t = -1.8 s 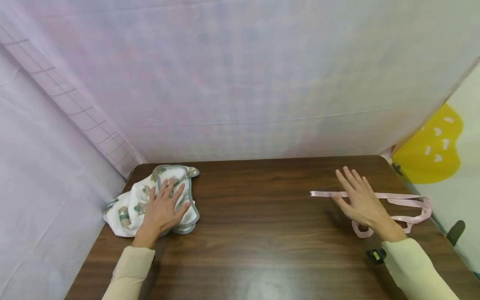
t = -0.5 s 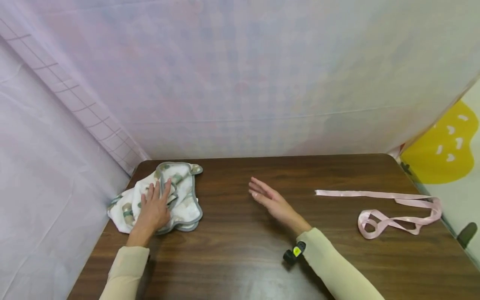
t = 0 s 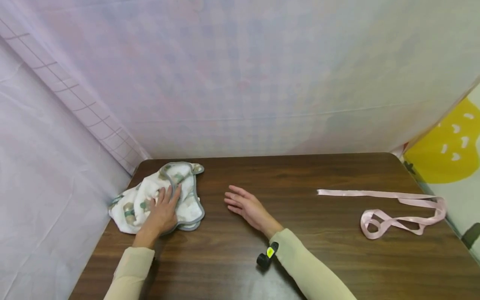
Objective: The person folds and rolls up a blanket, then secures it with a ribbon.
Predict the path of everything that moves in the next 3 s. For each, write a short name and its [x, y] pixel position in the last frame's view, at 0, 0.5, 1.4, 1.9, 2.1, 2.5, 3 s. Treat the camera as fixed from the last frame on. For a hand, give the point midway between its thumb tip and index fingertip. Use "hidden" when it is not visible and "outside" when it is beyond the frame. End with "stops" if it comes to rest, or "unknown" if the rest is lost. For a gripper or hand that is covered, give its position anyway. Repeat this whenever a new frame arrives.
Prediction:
white teddy bear print blanket with grey trim: [157, 200] [161, 201] [177, 203] [191, 204] [206, 204] [213, 204] [223, 204]
left hand: [185, 197] [195, 202] [210, 199] [192, 184] [180, 178] [167, 177] [158, 182]
right hand: [238, 189] [222, 195] [227, 201] [242, 199] [255, 197] [273, 194] [304, 190]

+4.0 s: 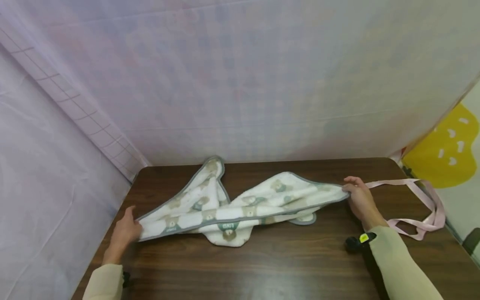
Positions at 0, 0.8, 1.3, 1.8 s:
left hand: [144, 211] [174, 192] [189, 182] [192, 181]
right hand: [345, 182] [330, 189] [297, 172] [293, 169]

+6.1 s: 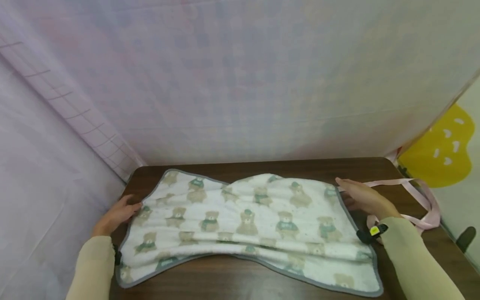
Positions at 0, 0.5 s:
left hand: [148, 197] [154, 189]
right hand: [340, 180] [329, 174]

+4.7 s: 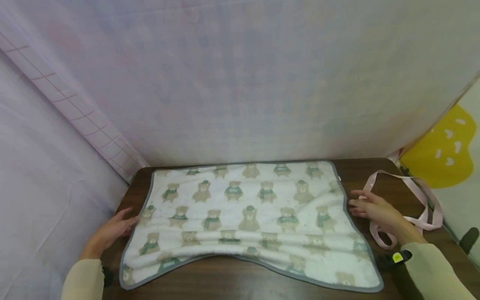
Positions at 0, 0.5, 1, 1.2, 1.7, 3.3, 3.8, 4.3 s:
left hand: [145, 210] [144, 222] [142, 230] [141, 234] [140, 236] [140, 235] [192, 221] [231, 238]
right hand: [354, 195] [360, 214] [359, 227] [362, 235] [365, 238] [369, 241] [319, 238] [287, 248]

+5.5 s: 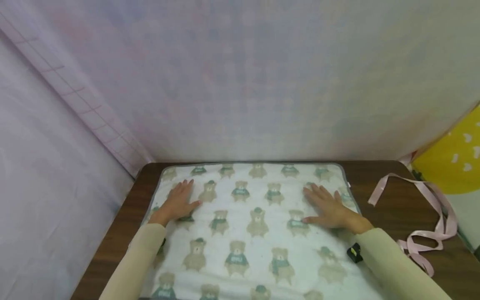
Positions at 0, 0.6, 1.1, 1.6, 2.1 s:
left hand: [205, 189] [201, 183] [200, 184] [238, 196] unknown
right hand: [308, 202] [314, 205] [314, 205] [326, 189] unknown

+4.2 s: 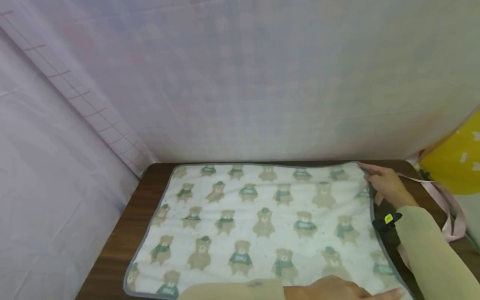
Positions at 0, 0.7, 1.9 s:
white teddy bear print blanket with grey trim: hidden [263, 223] [222, 228]

